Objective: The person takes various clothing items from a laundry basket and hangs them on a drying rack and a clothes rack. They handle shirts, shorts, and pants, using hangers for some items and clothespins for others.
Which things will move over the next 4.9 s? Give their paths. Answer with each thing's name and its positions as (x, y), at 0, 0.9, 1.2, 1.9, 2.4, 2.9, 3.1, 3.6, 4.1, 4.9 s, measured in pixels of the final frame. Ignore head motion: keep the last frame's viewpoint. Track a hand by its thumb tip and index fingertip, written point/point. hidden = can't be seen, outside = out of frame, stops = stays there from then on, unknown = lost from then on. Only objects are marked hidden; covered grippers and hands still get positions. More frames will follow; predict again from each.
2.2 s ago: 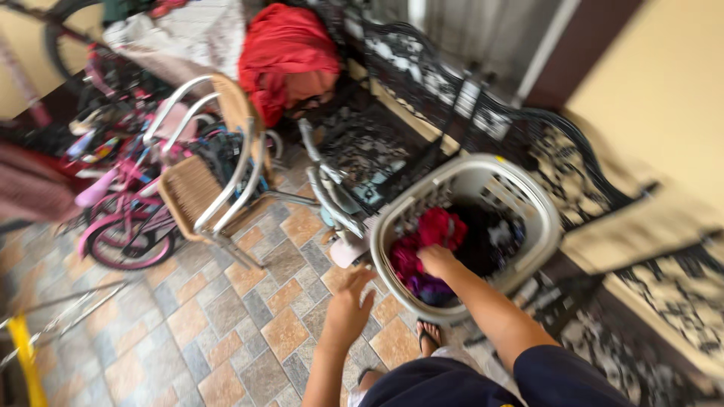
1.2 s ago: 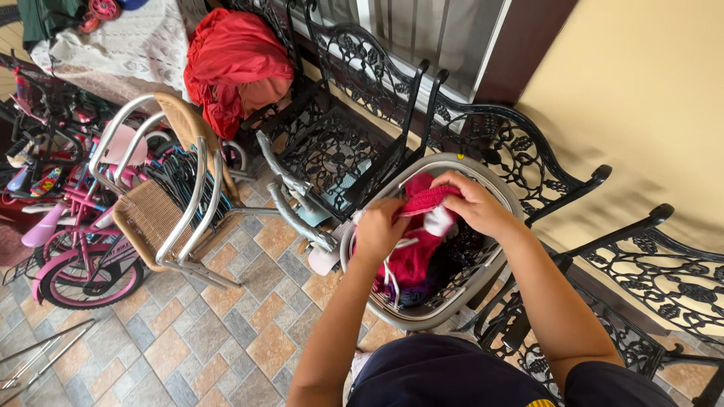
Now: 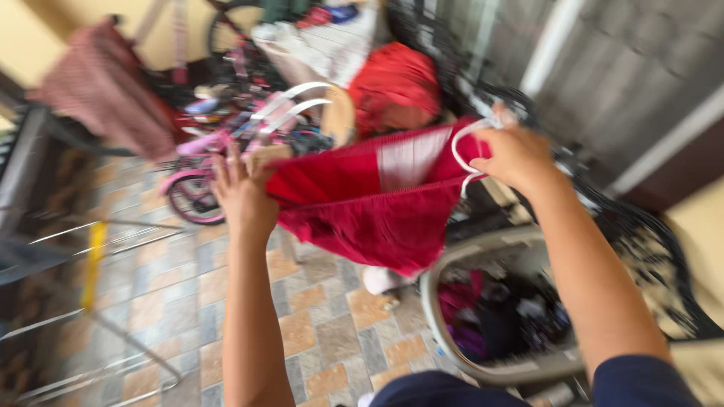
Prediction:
red shorts with white drawstring: (373, 203) (215, 345) (212, 315) (155, 219) (111, 194) outside outside outside outside outside
left hand: (261, 196)/(271, 170) (244, 362)/(237, 359) (173, 337)/(173, 323) (68, 269)/(83, 249) (0, 226)/(6, 226) outside outside outside outside outside
right hand: (479, 169)/(484, 139) (233, 324)/(210, 315) (235, 268)/(220, 265) (202, 167)/(198, 159) (165, 137)/(162, 128) outside outside outside outside outside

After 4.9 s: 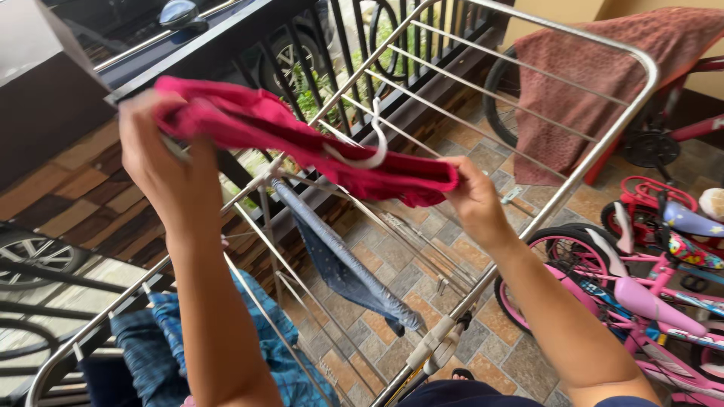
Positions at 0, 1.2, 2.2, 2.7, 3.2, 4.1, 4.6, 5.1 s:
red shorts with white drawstring: (311, 147) (359, 227) (359, 248) (356, 246) (361, 245) (372, 240) (361, 220) (379, 245)
left hand: (215, 127)/(203, 115) (359, 290)/(354, 270) (352, 230)/(340, 210) (293, 222)/(276, 198) (317, 212)/(315, 205) (319, 184)/(320, 186) (296, 152)/(294, 156) (334, 154)/(334, 141)
right hand: (441, 185)/(433, 171) (412, 256)/(413, 234) (404, 269)/(412, 259) (426, 275)/(416, 266) (429, 277)/(420, 271) (423, 292)/(426, 277) (433, 280)/(433, 272) (437, 298)/(447, 271)

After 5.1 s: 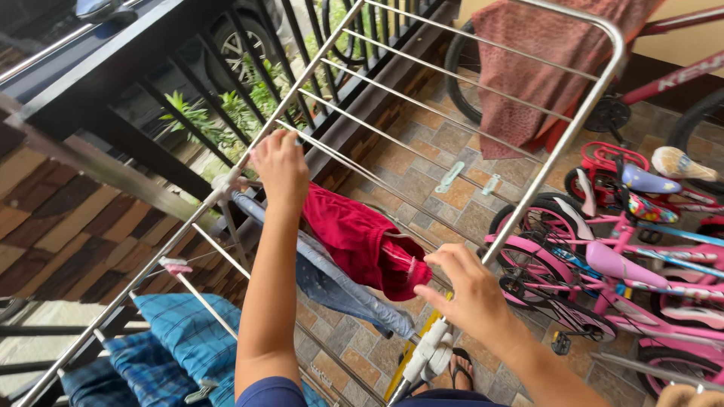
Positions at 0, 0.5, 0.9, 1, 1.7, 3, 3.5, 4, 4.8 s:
left hand: (296, 148)/(295, 135) outside outside outside outside outside unknown
right hand: (421, 289)/(429, 260) (633, 377)/(669, 360) outside outside outside outside outside unknown

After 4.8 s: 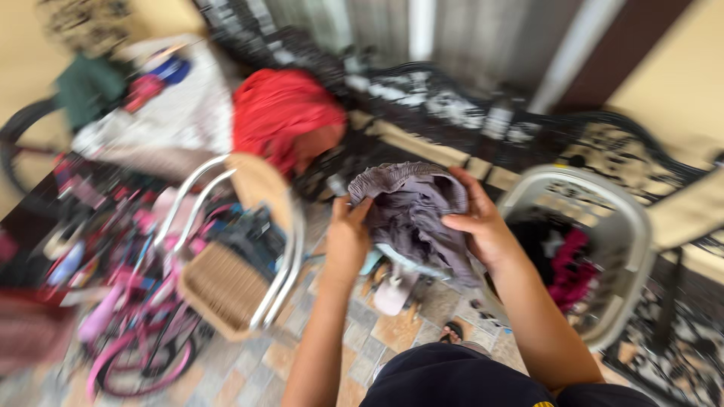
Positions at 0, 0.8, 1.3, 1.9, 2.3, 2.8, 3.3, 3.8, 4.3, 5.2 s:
gray-purple shorts: (416, 215) (335, 297) (315, 333) (345, 348) (315, 360) (303, 352) (305, 327) (309, 342) (210, 370) outside
left hand: (364, 224)/(370, 199) (316, 365)/(306, 338) (251, 389)/(230, 362) (302, 403)/(289, 387) outside/(285, 391) (266, 400)/(253, 390) (290, 400)/(283, 396) outside/(256, 400) outside outside
right hand: (443, 220)/(448, 169) (344, 230)/(343, 212) (336, 259)/(337, 254) (333, 273)/(312, 268) (300, 316)/(275, 298) (317, 307)/(305, 306) (303, 273)/(277, 270) (316, 279)/(299, 278) (262, 243)/(244, 249) (279, 326)/(272, 315)

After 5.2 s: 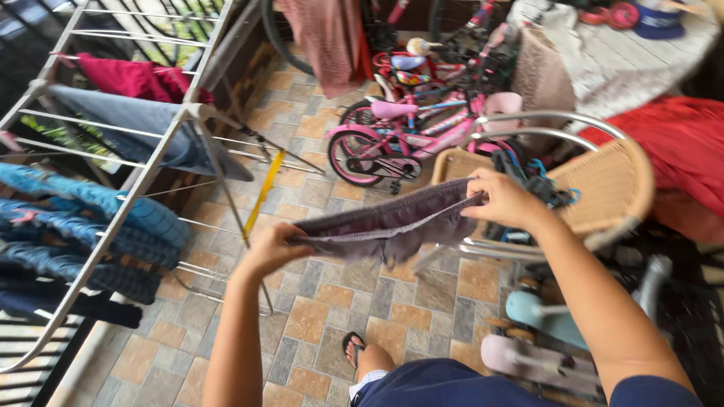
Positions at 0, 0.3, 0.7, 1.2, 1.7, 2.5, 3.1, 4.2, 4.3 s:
gray-purple shorts: (390, 226) (329, 209) (211, 95) outside outside outside outside (174, 53) (169, 51)
left hand: (309, 251)/(306, 244) (269, 234)/(264, 227) (190, 141)/(174, 111) outside outside (143, 58)/(131, 43) outside (142, 74)/(131, 71) (137, 69)/(134, 68)
right hand: (461, 220)/(467, 208) (407, 179)/(413, 173) (341, 63)/(347, 50) outside outside outside outside (195, 40)/(187, 36) (198, 42)/(189, 37)

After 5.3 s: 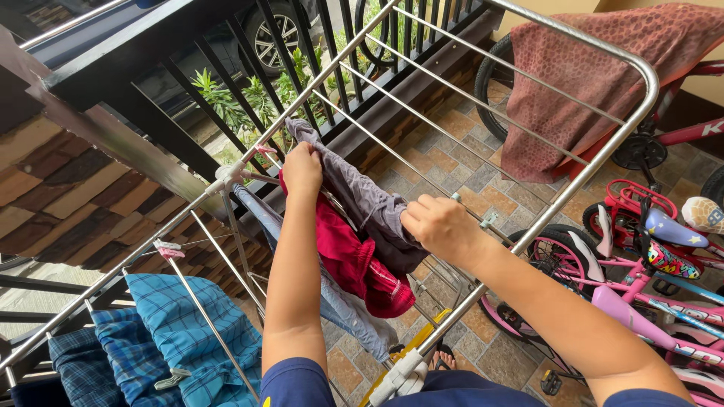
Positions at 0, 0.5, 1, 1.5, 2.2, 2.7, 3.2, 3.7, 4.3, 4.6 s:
gray-purple shorts: (364, 203) (373, 209) (367, 203) (375, 206) (416, 296) hidden hidden hidden hidden hidden
left hand: (315, 149)/(310, 149) (295, 135)/(292, 137) (283, 104)/(275, 111) (301, 106)/(288, 104) outside outside outside outside outside outside
right hand: (418, 223)/(413, 223) (456, 262)/(458, 262) (463, 277)/(458, 271) (471, 286)/(459, 268) outside outside unknown

